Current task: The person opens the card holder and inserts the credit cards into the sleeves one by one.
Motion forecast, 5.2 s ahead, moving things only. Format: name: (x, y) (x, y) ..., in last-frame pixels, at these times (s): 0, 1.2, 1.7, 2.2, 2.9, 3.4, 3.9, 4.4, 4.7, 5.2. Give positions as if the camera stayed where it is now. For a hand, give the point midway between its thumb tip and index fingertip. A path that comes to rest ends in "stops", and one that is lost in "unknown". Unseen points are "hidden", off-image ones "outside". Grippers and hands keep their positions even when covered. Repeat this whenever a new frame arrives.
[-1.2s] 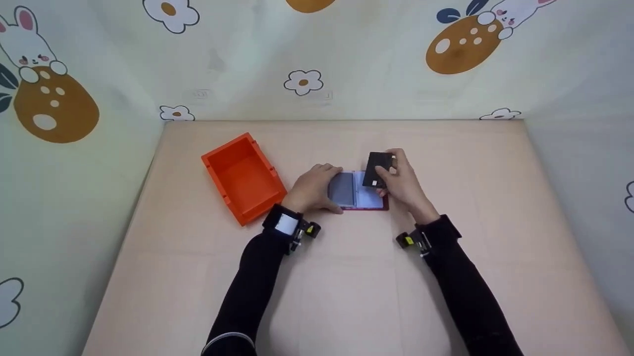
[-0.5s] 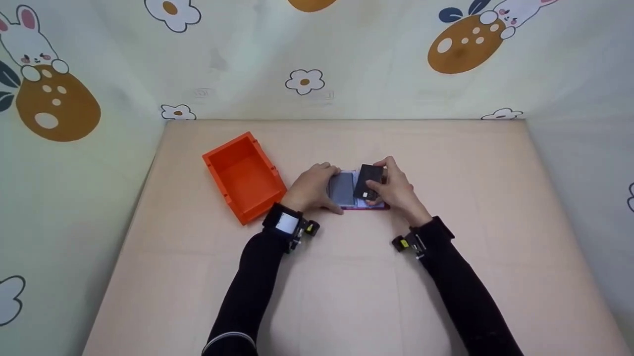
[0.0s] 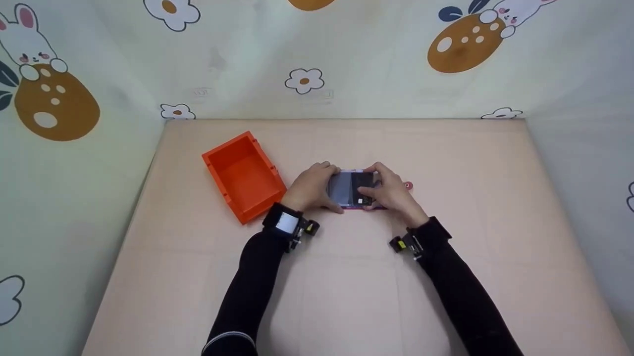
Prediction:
black credit card: (362, 188) (347, 188) (342, 188) (341, 188) (340, 188) (340, 188) (342, 187) hidden hidden hidden
red card holder with clear sleeves: (358, 190) (358, 189) (357, 189) (356, 189) (356, 189) (357, 189) (359, 189) (372, 186) stops
left hand: (340, 194) (340, 194) (340, 194) (339, 193) (338, 194) (337, 194) (336, 186) (364, 191) (367, 199) (370, 209)
right hand: (359, 184) (349, 185) (349, 189) (348, 192) (365, 190) (375, 191) (375, 191) (379, 192) stops

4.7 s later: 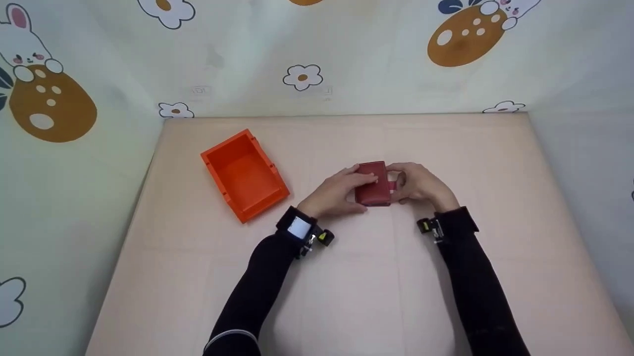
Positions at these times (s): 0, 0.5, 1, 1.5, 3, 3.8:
left hand: (367, 196) (370, 206) stops
right hand: (382, 189) (383, 188) (392, 185) (398, 179) (375, 182) (377, 183)

